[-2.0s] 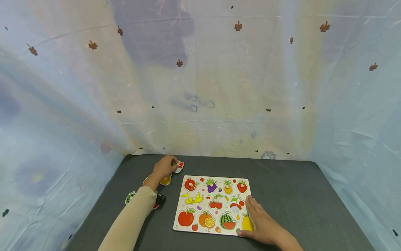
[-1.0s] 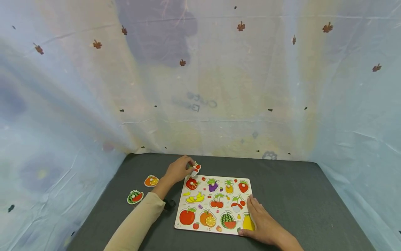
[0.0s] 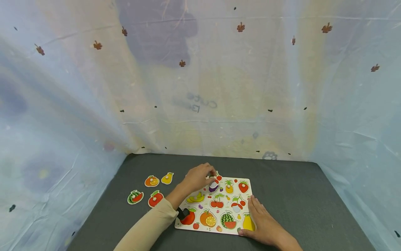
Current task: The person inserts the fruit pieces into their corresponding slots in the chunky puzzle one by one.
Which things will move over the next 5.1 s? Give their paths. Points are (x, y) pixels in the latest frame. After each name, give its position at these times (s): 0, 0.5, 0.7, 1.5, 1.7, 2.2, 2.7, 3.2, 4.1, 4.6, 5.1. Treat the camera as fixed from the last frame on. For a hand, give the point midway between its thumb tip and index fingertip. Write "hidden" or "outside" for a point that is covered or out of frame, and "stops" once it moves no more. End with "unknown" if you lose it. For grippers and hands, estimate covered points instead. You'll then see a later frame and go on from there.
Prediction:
red and white lychee puzzle piece: (216, 180) (224, 186) (226, 189) (234, 201) (236, 203) stops
left hand: (213, 180) (221, 185) (224, 188) (232, 198) (233, 200) (236, 203) (237, 204) (236, 204) (228, 196) (216, 192) (199, 191)

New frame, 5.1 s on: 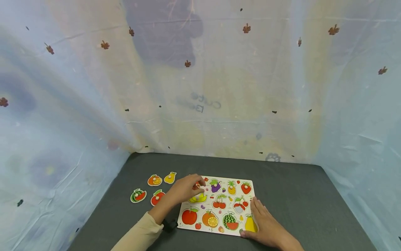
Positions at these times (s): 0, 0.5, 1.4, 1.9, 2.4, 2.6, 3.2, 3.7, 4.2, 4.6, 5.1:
red apple puzzle piece: (157, 197) (157, 197) (157, 197) (159, 199) (160, 198) (159, 198) (160, 199) (166, 197) (174, 200) (179, 204) (185, 210)
left hand: (201, 191) (187, 190) (162, 193) (159, 196) (155, 200) (155, 200) (154, 200) (161, 199) (169, 201) (175, 204) (181, 210)

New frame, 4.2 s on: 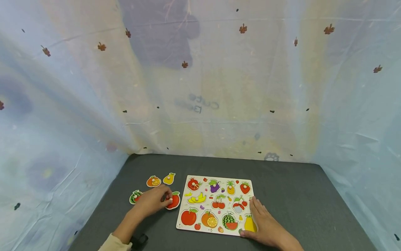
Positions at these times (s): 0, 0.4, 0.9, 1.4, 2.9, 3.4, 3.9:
red apple puzzle piece: (173, 201) (178, 204) (184, 211) (188, 216) stops
left hand: (168, 202) (174, 205) (180, 211) (184, 214) (186, 218) (184, 218) (178, 211)

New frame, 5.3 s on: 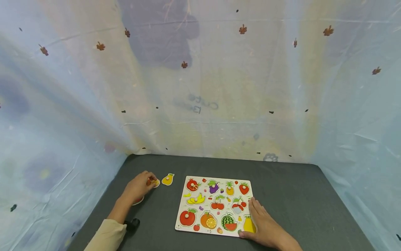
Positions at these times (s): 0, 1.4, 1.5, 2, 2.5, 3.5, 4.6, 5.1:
orange fruit puzzle piece: (154, 183) (154, 182) (154, 182) (160, 180) (171, 181) (189, 193) (204, 212) (208, 219)
left hand: (153, 185) (150, 183) (150, 182) (156, 181) (167, 182) (186, 193) (200, 211) (205, 218)

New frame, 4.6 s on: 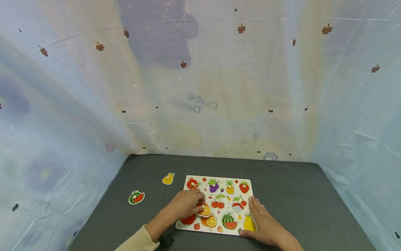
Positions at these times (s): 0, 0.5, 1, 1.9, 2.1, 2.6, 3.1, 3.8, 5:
orange fruit puzzle piece: (204, 211) (208, 218) stops
left hand: (201, 210) (205, 217) (206, 219) (207, 220) (207, 220) (199, 212) (182, 204) (160, 197) (137, 196)

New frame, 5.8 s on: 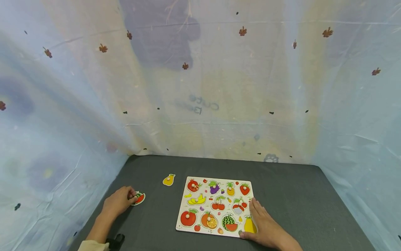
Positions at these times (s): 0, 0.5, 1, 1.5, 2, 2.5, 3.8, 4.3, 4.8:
watermelon puzzle piece: (138, 198) (138, 198) (139, 197) (147, 193) (161, 192) (175, 193) (210, 205) (222, 216) (228, 222)
left hand: (133, 200) (132, 201) (133, 200) (142, 196) (156, 195) (171, 195) (205, 206) (217, 216) (224, 222)

